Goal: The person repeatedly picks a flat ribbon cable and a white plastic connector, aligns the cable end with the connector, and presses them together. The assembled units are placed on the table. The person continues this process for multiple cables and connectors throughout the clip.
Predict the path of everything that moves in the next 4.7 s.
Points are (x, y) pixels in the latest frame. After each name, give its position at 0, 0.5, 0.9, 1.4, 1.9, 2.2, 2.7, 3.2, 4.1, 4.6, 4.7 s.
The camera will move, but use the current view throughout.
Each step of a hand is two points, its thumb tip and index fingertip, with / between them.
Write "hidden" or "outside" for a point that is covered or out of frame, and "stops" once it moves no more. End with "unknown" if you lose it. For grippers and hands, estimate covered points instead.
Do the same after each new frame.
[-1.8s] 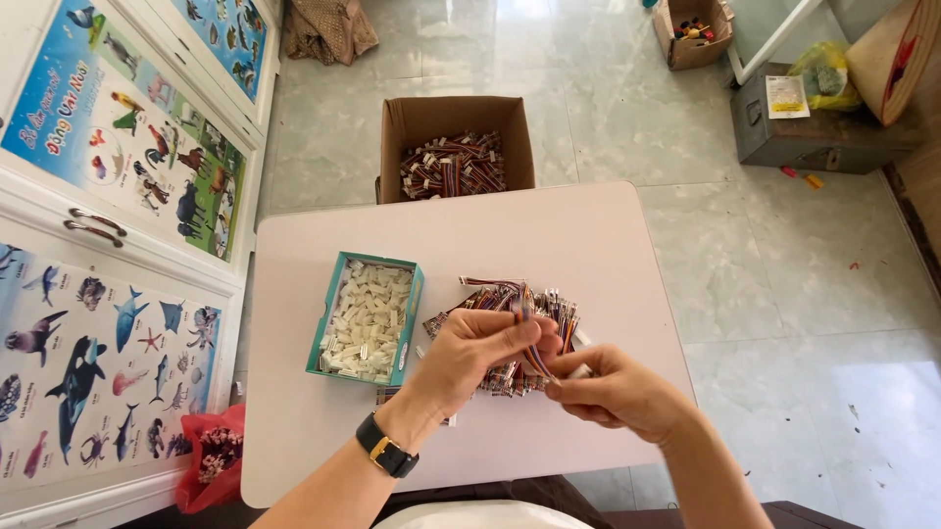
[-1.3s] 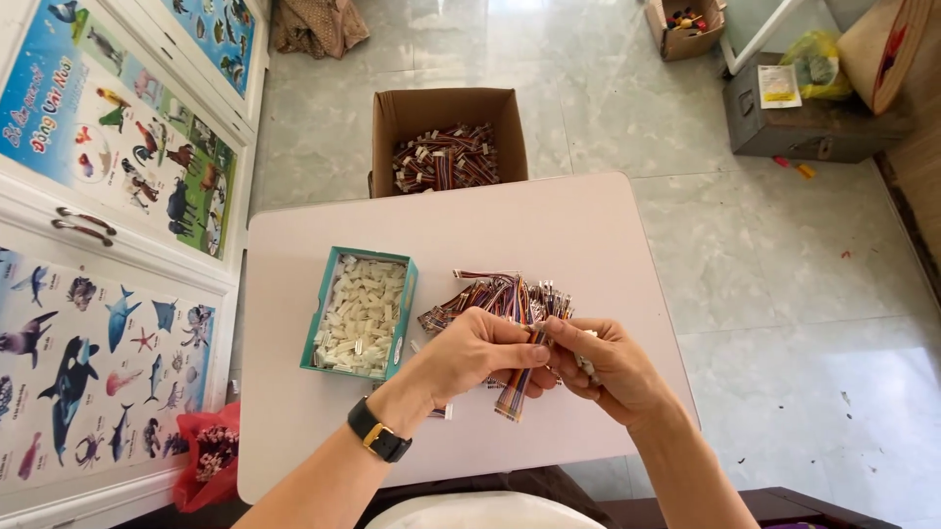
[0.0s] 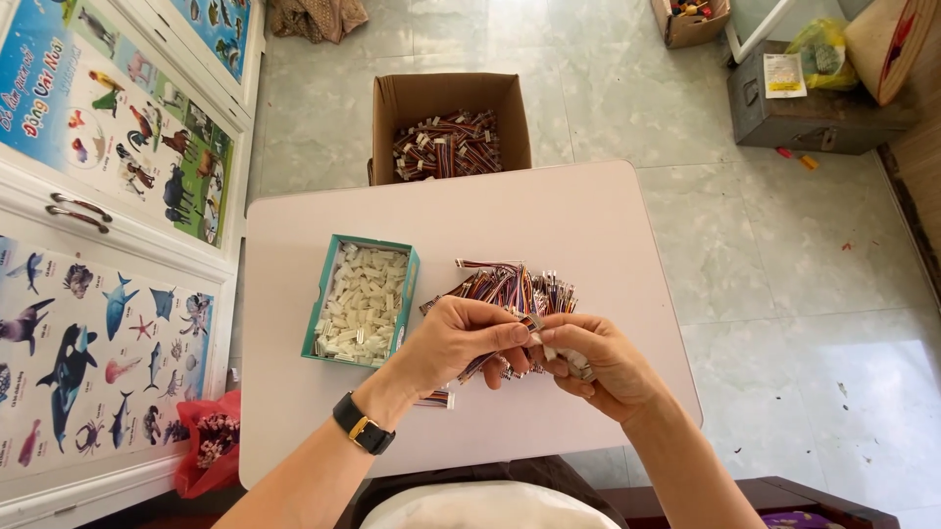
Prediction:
multicolored ribbon cable: (518, 332) (487, 359) (459, 356) (439, 344) (432, 340) (412, 342) (393, 348) (445, 372) (424, 393) (408, 385) (407, 408)
white plastic connector: (535, 338) (527, 330) (518, 324) (502, 320) (504, 318) (492, 321) (471, 311) (493, 325) (462, 365) (440, 357) (446, 355)
handful of white connectors: (573, 360) (565, 371) (562, 357) (550, 346) (553, 339) (539, 340) (521, 323) (549, 322) (488, 335) (471, 330) (475, 324)
left hand: (523, 334)/(530, 340) (523, 343)/(534, 347) (503, 337)/(500, 353) (482, 321)/(483, 339) (474, 318)/(475, 336) (447, 327)/(455, 342) (425, 323)/(436, 337) (473, 338)/(482, 353) (448, 389)/(455, 403) (436, 385)/(441, 394) (422, 378)/(435, 382)
right hand: (550, 336)/(534, 326) (543, 325)/(533, 347) (533, 321)/(524, 320) (515, 316)/(500, 309) (517, 309)/(501, 300) (505, 310)/(490, 303) (481, 301)/(468, 297) (501, 313)/(487, 313) (465, 355)/(461, 355) (444, 353)/(440, 346) (451, 345)/(447, 338)

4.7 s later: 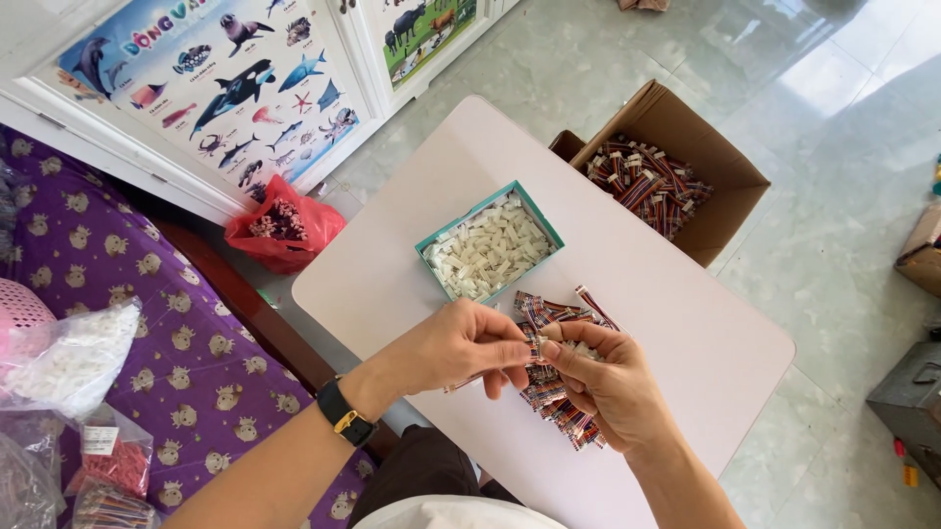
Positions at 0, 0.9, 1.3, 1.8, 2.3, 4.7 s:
multicolored ribbon cable: (493, 364) (505, 357) (521, 360) (521, 353) (523, 365) hidden
handful of white connectors: (582, 351) (581, 364) (581, 367) (581, 364) (577, 370) hidden
left hand: (528, 357)/(529, 367) (530, 373)/(518, 391) (535, 373)/(514, 397) (530, 359)/(521, 366) (517, 363)/(511, 371) (698, 164)/(680, 180)
right hand: (551, 347)/(547, 336) (549, 365)/(541, 351) (551, 367)/(546, 353) (555, 358)/(550, 345) (544, 366)/(541, 355) (594, 403)/(592, 432)

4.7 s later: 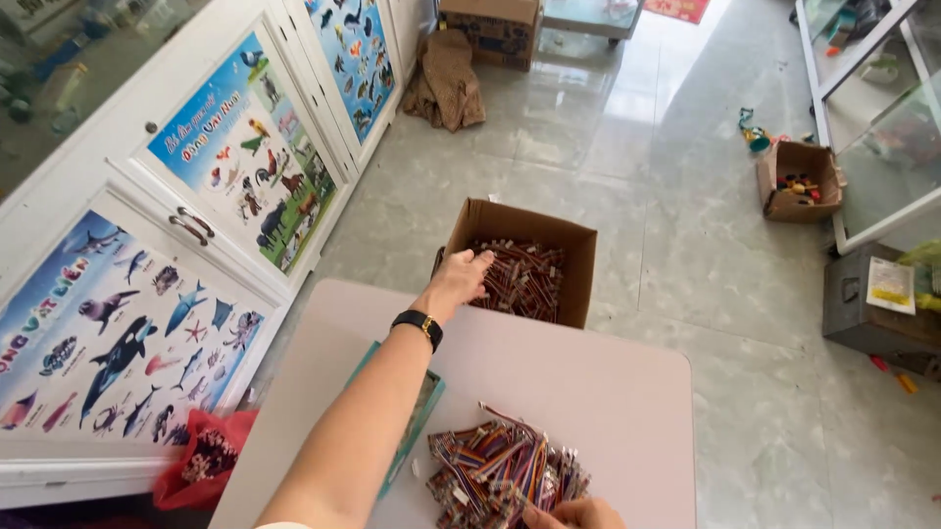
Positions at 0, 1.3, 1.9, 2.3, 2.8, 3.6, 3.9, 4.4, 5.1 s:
multicolored ribbon cable: hidden (492, 470) outside outside outside outside outside outside outside
left hand: (492, 259)/(494, 273) (487, 510)/(492, 487) outside/(387, 528) outside outside outside outside outside outside
right hand: (531, 508)/outside (516, 498)/(509, 512) outside outside (365, 514)/(373, 518) outside outside outside outside

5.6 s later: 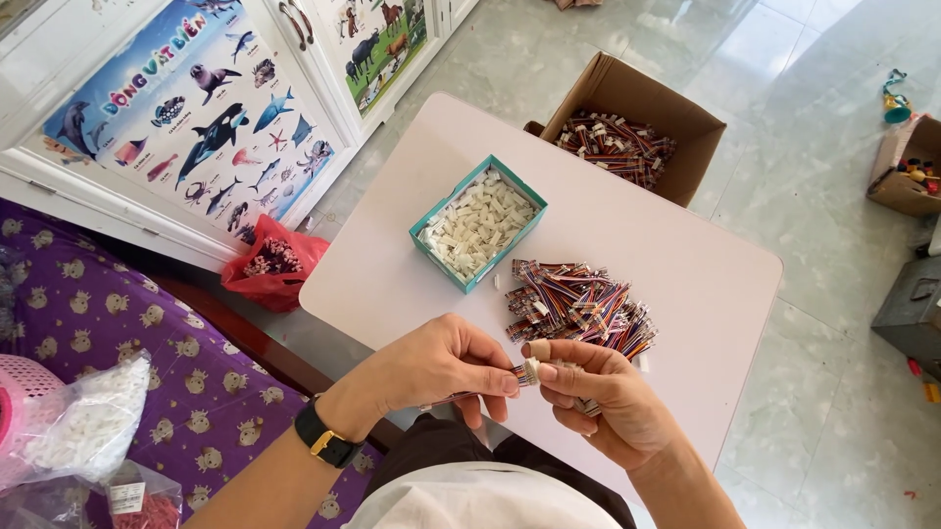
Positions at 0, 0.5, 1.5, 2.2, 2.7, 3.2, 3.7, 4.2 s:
multicolored ribbon cable: (485, 386) (492, 364) (518, 312) (471, 301) (440, 306) stops
multicolored ribbon cable: hidden hidden hidden (626, 334) (588, 304) (566, 313) (558, 360) (560, 385)
white plastic connector: (532, 370) (534, 362) (530, 339) (495, 319) (470, 305) stops
handful of white connectors: (587, 406) (594, 399) (570, 354) (651, 356) (610, 358) hidden hidden hidden
left hand: (511, 386)/(514, 395) (513, 376)/(516, 384) (516, 354)/(509, 372) (481, 322)/(478, 317) (582, 293)/(563, 302) (572, 327)/(587, 330) (580, 342)/(592, 343) (595, 368)/(601, 376)
right hand: (548, 370)/(529, 349) (550, 365)/(536, 355) (534, 347)/(530, 340) (648, 312)/(626, 320) (611, 308)/(590, 325) (571, 351)/(565, 364) (601, 346)/(581, 351) (603, 333)/(590, 353)

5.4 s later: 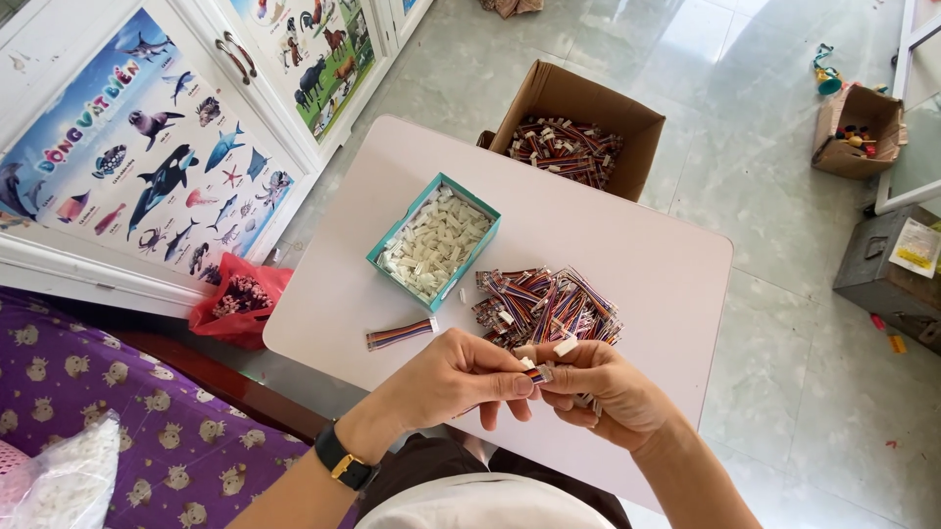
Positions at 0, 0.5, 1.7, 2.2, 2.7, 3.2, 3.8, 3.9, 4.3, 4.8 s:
multicolored ribbon cable: (507, 382) (469, 379) (465, 372) (468, 370) (470, 370) (467, 370) (465, 373) (467, 371) (501, 352) (509, 343)
white plastic connector: (528, 364) (536, 362) (530, 359) (529, 350) (527, 351) (530, 363) (525, 353) (526, 353) (527, 355) (530, 342)
handful of white connectors: (582, 397) (595, 389) (591, 384) (589, 381) (587, 383) (591, 389) (584, 384) (586, 386) (571, 354) (568, 349)
left hand: (529, 387)/(537, 393) (513, 372)/(518, 387) (507, 371)/(518, 375) (512, 370)/(520, 371) (513, 371)/(518, 373) (506, 373)/(518, 377) (509, 372)/(514, 375) (509, 369)/(513, 374) (518, 373)/(517, 380) (518, 356)/(516, 376)
right hand: (548, 373)/(526, 355) (552, 366)/(536, 350) (545, 365)/(537, 348) (542, 355)/(533, 340) (540, 357)/(534, 342) (542, 372)/(535, 354) (534, 361)/(530, 346) (534, 360)/(530, 346) (532, 363)/(531, 349) (537, 351)/(532, 337)

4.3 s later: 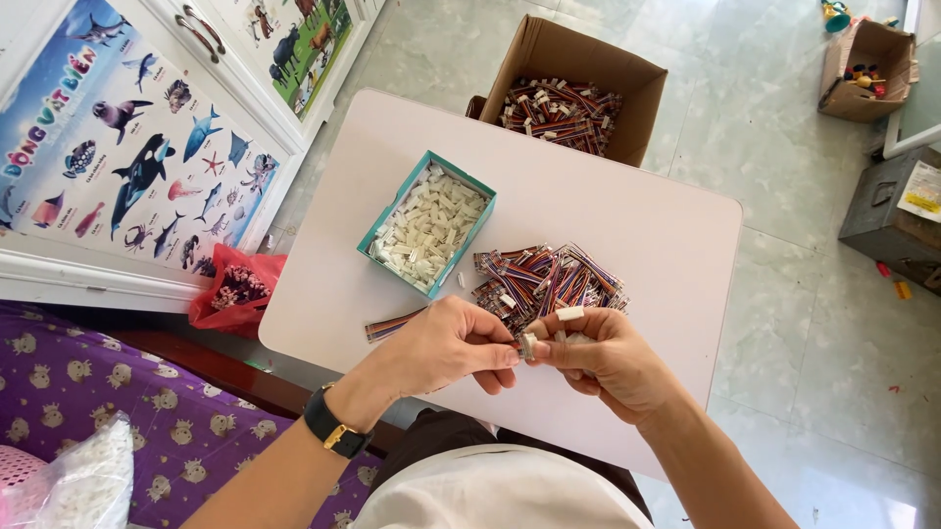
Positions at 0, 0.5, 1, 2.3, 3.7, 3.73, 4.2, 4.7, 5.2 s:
multicolored ribbon cable: (500, 348) (509, 339) (506, 341) (424, 308) (430, 319) stops
multicolored ribbon cable: hidden hidden hidden hidden (612, 316) (606, 318) (564, 291) (543, 309) (533, 322)
white plastic connector: (528, 347) (530, 333) (528, 335) (453, 308) (465, 321) (465, 321) (465, 321) hidden hidden
left hand: (519, 363)/(519, 370) (518, 345)/(518, 366) (513, 354)/(509, 369) (445, 315)/(443, 304) (581, 347)/(587, 342) (589, 355)/(603, 344) (580, 318)/(594, 314) (559, 316)/(569, 317) (531, 289)/(549, 287)
right hand: (534, 350)/(532, 335) (538, 336)/(533, 322) (533, 342)/(528, 330) (562, 321)/(569, 339) (622, 343)/(612, 357) (623, 337)/(609, 348) (575, 341)/(569, 351) (558, 354)/(552, 363) (551, 365)/(548, 374)

